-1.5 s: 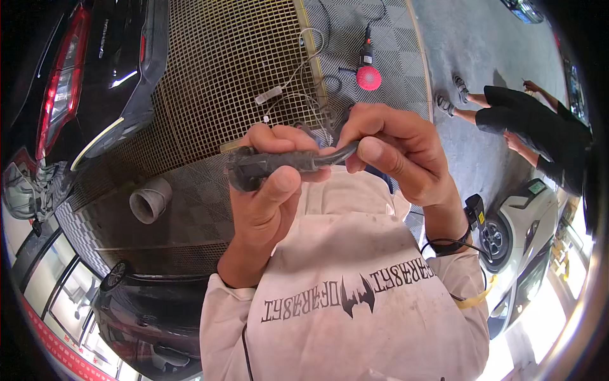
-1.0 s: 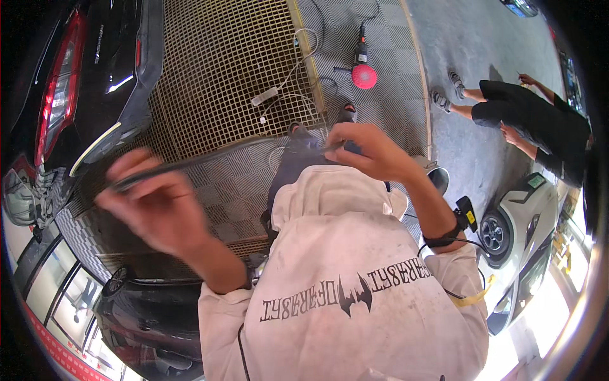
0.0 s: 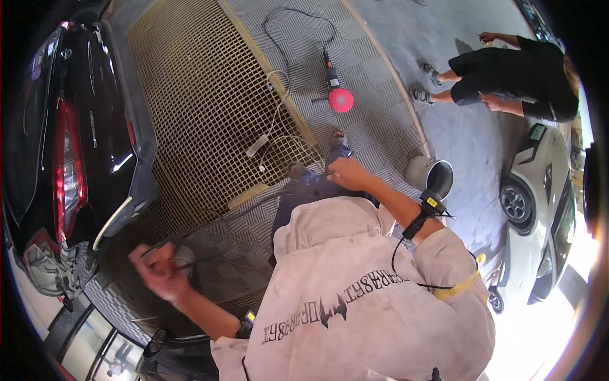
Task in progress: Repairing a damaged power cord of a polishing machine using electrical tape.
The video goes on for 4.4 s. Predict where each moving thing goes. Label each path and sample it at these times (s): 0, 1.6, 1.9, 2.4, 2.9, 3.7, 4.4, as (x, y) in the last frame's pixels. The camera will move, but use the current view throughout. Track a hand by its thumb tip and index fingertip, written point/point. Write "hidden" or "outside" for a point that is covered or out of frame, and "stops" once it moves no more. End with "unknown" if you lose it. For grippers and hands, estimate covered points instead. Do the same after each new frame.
polishing machine with red pad: (334, 82) (334, 82) (334, 82) (334, 82) (334, 82) (322, 66) outside
black power cord with plug: (243, 210) outside outside outside outside outside outside
left hand: (141, 258)/(145, 246) (190, 82)/(194, 84) (192, 44)/(191, 43) outside (189, 27)/(188, 25) (218, 33)/(215, 30) outside
right hand: (329, 182)/(333, 176) (344, 147)/(344, 148) (287, 120)/(283, 125) (261, 71)/(262, 77) (304, 109)/(311, 117) (300, 88)/(297, 88) (234, 48)/(234, 51)

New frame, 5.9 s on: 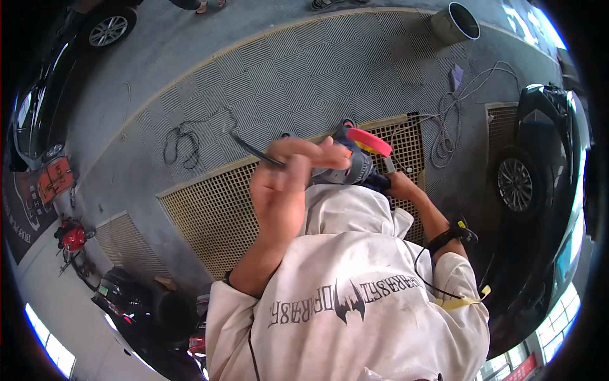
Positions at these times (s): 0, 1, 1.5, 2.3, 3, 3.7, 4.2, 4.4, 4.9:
polishing machine with red pad: (350, 168) (426, 119) (414, 112) (407, 124) (407, 126) (400, 130) (399, 131) (397, 130) (393, 128)
black power cord with plug: (269, 160) (195, 196) (211, 167) (275, 129) (265, 135) (246, 122) (235, 122) (222, 124) (216, 127)
left hand: (313, 170)/(326, 148) (121, 192)/(128, 201) (149, 171)/(157, 144) (217, 143)/(230, 132) (219, 136)/(227, 124) (207, 125)/(214, 112) (204, 126)/(210, 114) (188, 129)/(194, 117) (183, 135)/(190, 125)
right hand: (384, 193)/(380, 183) (410, 169)/(415, 170) (401, 165)/(405, 167) (395, 175)/(399, 177) (393, 180)/(396, 180) stops

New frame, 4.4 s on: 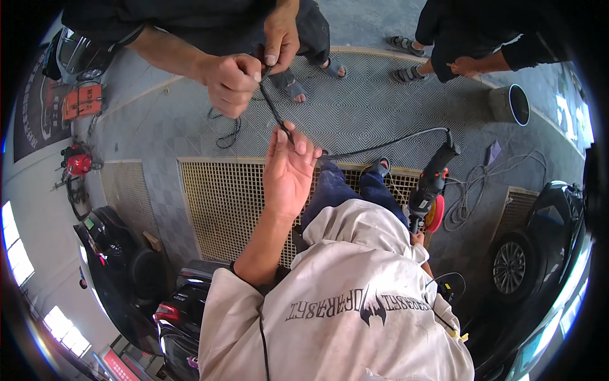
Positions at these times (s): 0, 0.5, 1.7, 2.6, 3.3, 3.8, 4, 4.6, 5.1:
polishing machine with red pad: (427, 189) (425, 186) (424, 191) (422, 188) (403, 189) (397, 190) (402, 187) (404, 196) (402, 189)
black power cord with plug: (284, 127) (278, 128) (307, 133) (306, 117) (364, 100) stops
left hand: (280, 134)/(292, 126) (272, 136)/(284, 131) (307, 143)/(319, 136) (308, 124)/(319, 120) (314, 176)/(310, 170) (297, 220)/(294, 219) (323, 200)/(321, 195) (298, 219)/(295, 215) (301, 207)/(299, 202)

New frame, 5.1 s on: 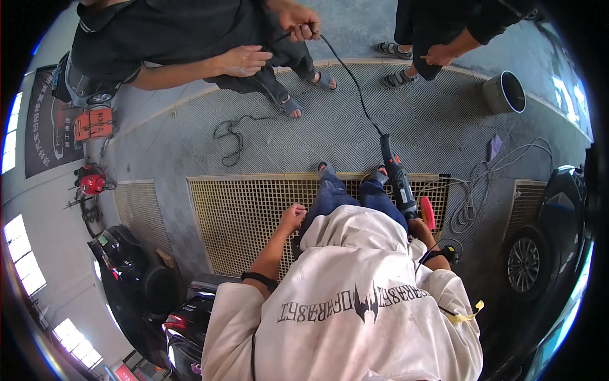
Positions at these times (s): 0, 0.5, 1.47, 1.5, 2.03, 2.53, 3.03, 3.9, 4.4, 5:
polishing machine with red pad: (401, 189) (409, 189) (387, 139) (385, 138) (381, 147) stops
white power strip: hidden hidden (397, 239) (397, 239) (397, 239) (397, 239) (397, 239) (404, 240) (418, 293) (415, 319)
left hand: (305, 211)/(303, 208) (294, 247)/(293, 244) (269, 193)/(262, 185) (270, 191)/(262, 183) (282, 196)/(277, 185) (275, 242)/(271, 232) (281, 247)/(277, 236) (268, 279)/(268, 263) (411, 308)/(414, 285) (421, 329)/(435, 302)
right hand: (407, 227)/(409, 231) (405, 222)/(405, 222) (387, 168)/(392, 169) (386, 167)/(391, 168) (376, 185)/(379, 186) (375, 220)/(372, 224) (383, 220)/(381, 223) (391, 247)/(386, 246) (381, 319)/(376, 318) (400, 340)/(399, 337)

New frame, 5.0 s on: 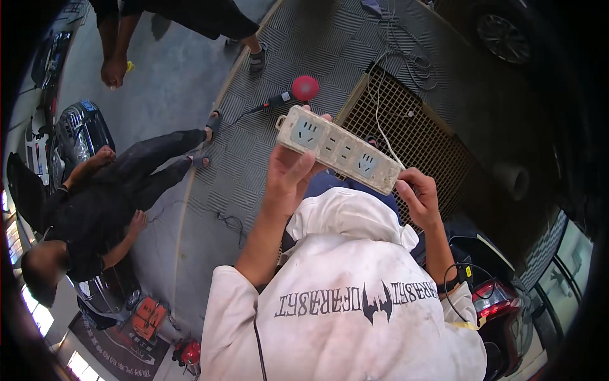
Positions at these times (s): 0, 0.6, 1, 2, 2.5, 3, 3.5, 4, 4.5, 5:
white power strip: (339, 150) (324, 177) (309, 155) (350, 96) (353, 106) (355, 114) (382, 126) (369, 124) (368, 120) (369, 128)
left hand: (309, 150)/(308, 117) (301, 188)/(294, 154) (286, 162)/(267, 146) (309, 196)/(306, 196) (319, 230)/(321, 233) (316, 243)/(314, 237) (330, 258)/(331, 257) (346, 269)/(364, 271) (350, 273)/(360, 263) (368, 276)/(378, 264)
right hand: (398, 186)/(396, 185) (363, 199)/(364, 168) (355, 167)/(350, 139) (378, 116)/(379, 118) (394, 146)/(396, 145) (379, 131)/(381, 131) (392, 130)/(394, 129) (389, 129)/(391, 129) (393, 127)/(398, 129) (396, 126)/(399, 122)

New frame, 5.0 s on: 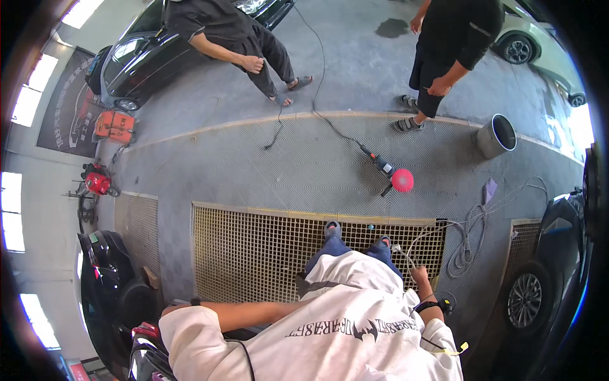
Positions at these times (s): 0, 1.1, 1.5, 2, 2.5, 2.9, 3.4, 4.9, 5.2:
white power strip: (397, 250) (415, 241) (408, 244) (429, 238) (391, 153) (396, 158) (437, 211) (435, 223) (430, 225)
left hand: (324, 326)/(326, 325) (324, 328)/(325, 327) (324, 333)/(322, 332) (358, 264)/(347, 265) (387, 142)/(391, 151) (377, 170)/(380, 185) (391, 227)/(391, 223) (393, 237)/(389, 217) (393, 214)/(386, 202)
right hand: (411, 269)/(415, 270) (420, 254)/(421, 259) (413, 254)/(412, 257) (430, 239)/(425, 236) (382, 285)/(384, 278) (399, 265)/(404, 257) (442, 214)/(439, 200) (466, 235)/(469, 209) (448, 256)/(465, 220)

